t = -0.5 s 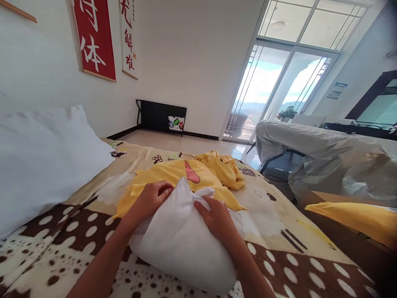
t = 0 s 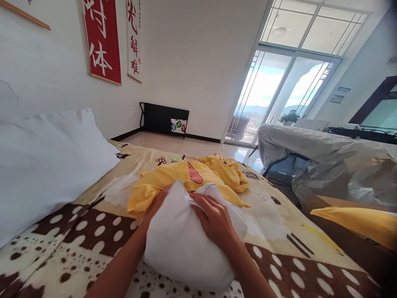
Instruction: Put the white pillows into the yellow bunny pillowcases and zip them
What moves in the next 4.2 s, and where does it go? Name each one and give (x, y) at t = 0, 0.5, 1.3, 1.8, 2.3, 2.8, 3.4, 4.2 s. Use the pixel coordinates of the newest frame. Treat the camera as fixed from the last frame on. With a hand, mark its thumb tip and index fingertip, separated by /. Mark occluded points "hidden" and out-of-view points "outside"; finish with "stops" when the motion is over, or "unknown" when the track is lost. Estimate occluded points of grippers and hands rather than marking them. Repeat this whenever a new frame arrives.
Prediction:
white pillow: (189, 238) (186, 237) (192, 248) (195, 248) (195, 250) (202, 238) (204, 230) (209, 224)
right hand: (194, 203)/(188, 202) (181, 205)/(180, 210) (191, 220)/(196, 230) (194, 223)/(202, 235) (203, 221)/(179, 207) (213, 201)/(203, 199) (221, 195)/(210, 185) (183, 255)/(195, 209)

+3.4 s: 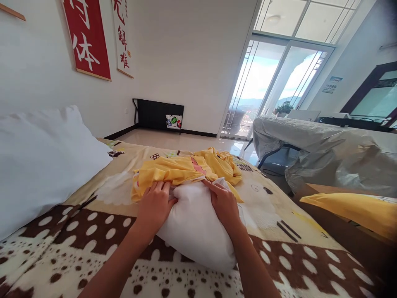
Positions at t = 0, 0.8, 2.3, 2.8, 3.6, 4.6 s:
white pillow: (195, 223) (198, 217) (227, 212) (229, 211) (230, 213) (233, 198)
yellow bunny pillowcase: (179, 172) (177, 173) (182, 173) (186, 168) (182, 171) (184, 168)
left hand: (174, 197)/(171, 186) (171, 191)/(172, 193) (175, 196)/(175, 209) (169, 184)/(169, 200) (163, 191)/(167, 191) (183, 198)/(187, 200)
right hand: (212, 188)/(201, 179) (173, 249)/(184, 204) (210, 191)/(208, 182) (211, 188)/(212, 179) (185, 216)/(184, 200) (193, 196)/(197, 187)

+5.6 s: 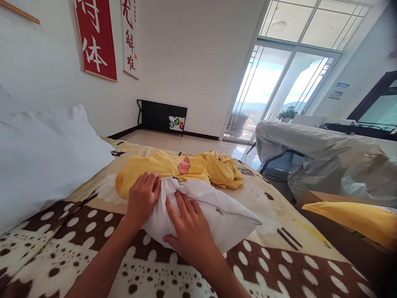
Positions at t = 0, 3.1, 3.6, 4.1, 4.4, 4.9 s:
white pillow: (198, 215) hidden hidden (217, 253) (200, 241) (204, 246)
yellow bunny pillowcase: (164, 170) (223, 187) (214, 190) (229, 197) (228, 194) (226, 195)
left hand: (159, 180)/(159, 181) (166, 188)/(163, 184) (147, 180)/(143, 180) (185, 216)/(185, 216) (189, 205)/(178, 206) (184, 215)/(188, 206)

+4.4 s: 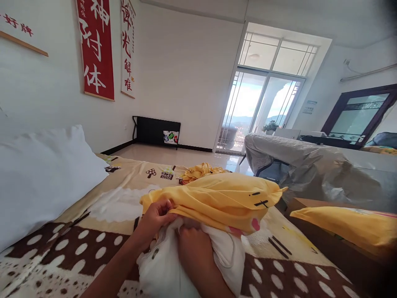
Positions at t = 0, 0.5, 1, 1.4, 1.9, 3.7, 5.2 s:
white pillow: (192, 252) (196, 256) (174, 242) (169, 233) (184, 224) hidden (173, 212)
yellow bunny pillowcase: (214, 203) (214, 205) (210, 188) (206, 184) (208, 188) (187, 200) (167, 211)
left hand: (180, 215)/(171, 217) (176, 227)/(180, 218) (148, 202)/(155, 194) (149, 202)/(154, 191) (165, 205)/(169, 196) (180, 231)/(185, 229) (134, 192)/(132, 194)
right hand: (186, 230)/(183, 235) (189, 229)/(184, 234) (189, 256)/(192, 228) (147, 254)/(163, 211) (198, 206)/(197, 197) (169, 240)/(160, 232) (226, 195)/(232, 188)

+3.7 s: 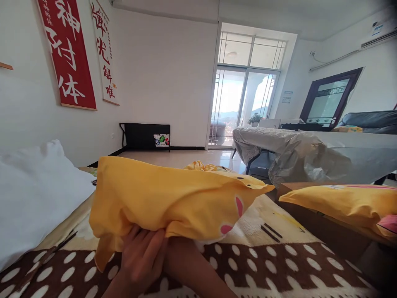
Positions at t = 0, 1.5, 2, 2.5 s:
white pillow: hidden (162, 217) (173, 229) (183, 240)
yellow bunny pillowcase: (174, 203) (155, 218) (148, 221) (141, 224)
left hand: (164, 236)/(169, 233) (115, 204)/(114, 206) unknown
right hand: (159, 248)/(149, 241) (214, 192)/(220, 184) unknown

